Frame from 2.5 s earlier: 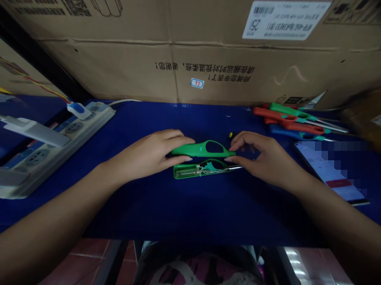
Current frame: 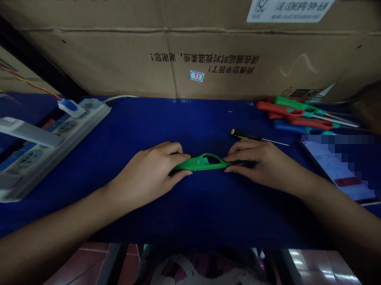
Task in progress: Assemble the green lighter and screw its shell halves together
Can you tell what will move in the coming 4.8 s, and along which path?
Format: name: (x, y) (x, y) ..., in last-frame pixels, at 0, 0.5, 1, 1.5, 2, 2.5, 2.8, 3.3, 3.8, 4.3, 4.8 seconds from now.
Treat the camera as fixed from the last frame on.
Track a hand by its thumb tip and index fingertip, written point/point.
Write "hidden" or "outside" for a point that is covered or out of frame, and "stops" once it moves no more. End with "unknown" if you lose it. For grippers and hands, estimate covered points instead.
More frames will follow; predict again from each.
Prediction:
green lighter shell cover: (199, 162) (197, 160) (197, 161) (202, 161) (204, 164) (204, 166) (206, 170) (206, 168) (205, 166) (205, 168) (206, 171)
green lighter body with metal nozzle: (201, 166) (199, 164) (200, 164) (204, 165) (206, 168) (205, 171) (207, 175) (207, 173) (207, 172) (207, 174) (207, 176)
left hand: (188, 170)/(193, 160) (190, 167)/(195, 159) (189, 170)/(194, 157) (185, 168)/(193, 153) (196, 174)/(199, 169) (197, 176)/(195, 176) (201, 180)/(199, 175) (200, 175)/(202, 172) (202, 172)/(200, 175) (202, 177)/(202, 175) (202, 180)/(202, 173)
right hand: (228, 170)/(222, 165) (228, 164)/(219, 159) (228, 162)/(224, 162) (224, 166)/(225, 161) (226, 174)/(219, 161) (225, 170)/(217, 166) (226, 173)/(218, 173) (228, 175)/(215, 172) (231, 173)/(218, 168) (231, 175)/(220, 169) (230, 172)/(222, 174)

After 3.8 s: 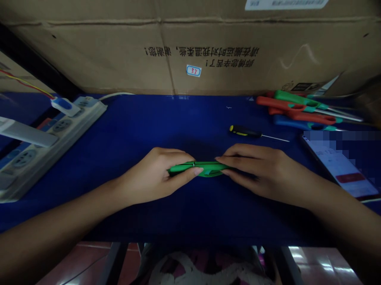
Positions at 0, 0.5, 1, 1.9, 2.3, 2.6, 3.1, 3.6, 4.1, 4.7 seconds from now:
green lighter shell cover: (202, 164) (202, 166) (203, 169) (203, 170) (203, 165) (200, 162) (196, 163) (198, 167) (199, 171) (204, 155)
green lighter body with metal nozzle: (204, 170) (204, 172) (204, 174) (205, 174) (204, 169) (201, 166) (197, 169) (198, 173) (199, 179) (203, 167)
left hand: (199, 170)/(197, 173) (199, 175)/(199, 173) (199, 178)/(199, 171) (199, 175)/(199, 175) (195, 175)/(197, 167) (194, 169)/(191, 164) (192, 171)/(194, 163) (193, 174)/(193, 165) (189, 177)/(192, 164) (198, 172)/(201, 154)
right hand: (229, 171)/(216, 166) (229, 173)/(217, 167) (227, 170)/(220, 172) (226, 174)/(220, 170) (230, 169)/(230, 165) (230, 168)/(227, 157) (237, 166)/(232, 164) (238, 172)/(240, 175) (237, 177)/(234, 182) (232, 155)/(230, 155)

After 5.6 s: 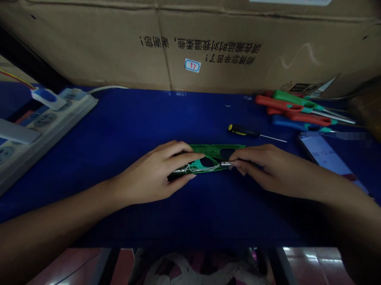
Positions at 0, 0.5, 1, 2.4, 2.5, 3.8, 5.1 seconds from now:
green lighter body with metal nozzle: (198, 167) (196, 167) (187, 174) (185, 177) (186, 177) (198, 169) (200, 166)
left hand: (191, 172)/(204, 156) (195, 175)/(208, 162) (204, 176)/(206, 173) (204, 178)/(211, 176) (204, 179)/(212, 176) (196, 175)/(203, 173) (193, 178)/(206, 175)
right hand: (233, 164)/(239, 175) (229, 171)/(226, 172) (219, 177)/(213, 179) (223, 175)/(219, 180) (224, 174)/(220, 179) (229, 168)/(224, 168) (218, 167)/(216, 168)

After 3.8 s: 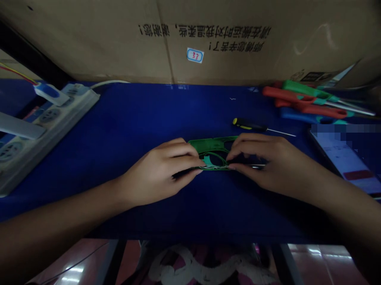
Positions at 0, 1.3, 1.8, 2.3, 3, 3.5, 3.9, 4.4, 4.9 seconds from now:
right hand: (234, 163)/(228, 163) (222, 162)/(220, 163) (222, 165)/(216, 162) (224, 164)/(217, 164) (226, 161)/(216, 163) (225, 163)/(216, 164) (227, 164)/(216, 167) (225, 167)/(218, 171) (224, 167)/(217, 170)

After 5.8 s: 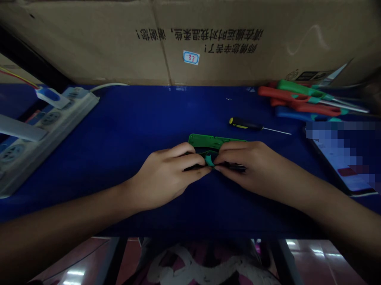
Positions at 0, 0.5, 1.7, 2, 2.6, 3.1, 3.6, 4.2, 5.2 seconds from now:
green lighter shell cover: (216, 142) (216, 142) (205, 145) (199, 158) (200, 159) (202, 157) (201, 154) (200, 155) (195, 153)
green lighter body with metal nozzle: (205, 162) (205, 160) (201, 160) (200, 163) (201, 163) (203, 161) (202, 158) (201, 158) (197, 156)
left hand: (195, 168)/(211, 169) (200, 169)/(210, 166) (191, 154)/(203, 135) (191, 162)/(199, 149) (194, 166)/(199, 153) (189, 163)/(196, 150) (188, 162)/(192, 159) (190, 163)/(192, 160) (194, 159)/(197, 154)
right hand: (218, 166)/(215, 171) (224, 153)/(219, 158) (235, 147)/(221, 143) (233, 158)/(229, 156) (236, 166)/(236, 169) (231, 161)/(235, 161) (228, 158)/(228, 156) (223, 156)/(221, 156) (232, 153)/(224, 142)

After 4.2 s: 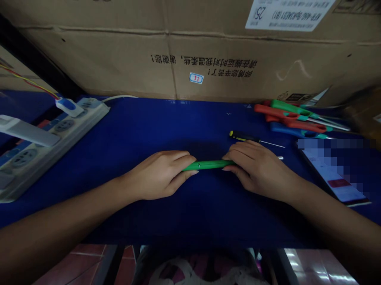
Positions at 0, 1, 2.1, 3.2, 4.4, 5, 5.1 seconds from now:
green lighter shell cover: (204, 164) (200, 162) (190, 178) (178, 201) (209, 158) (219, 163) (218, 166)
green lighter body with metal nozzle: (205, 167) (202, 164) (191, 180) (180, 202) (210, 160) (220, 165) (219, 167)
left hand: (195, 171)/(196, 168) (199, 167)/(201, 163) (205, 163)/(208, 171) (213, 192)/(200, 205) (200, 166)/(204, 154) (203, 172)/(211, 160) (200, 171)/(211, 160)
right hand: (225, 166)/(223, 165) (234, 162)/(226, 153) (229, 171)/(224, 167) (225, 182)/(213, 186) (238, 157)/(230, 153) (224, 171)/(216, 160) (222, 172)/(212, 160)

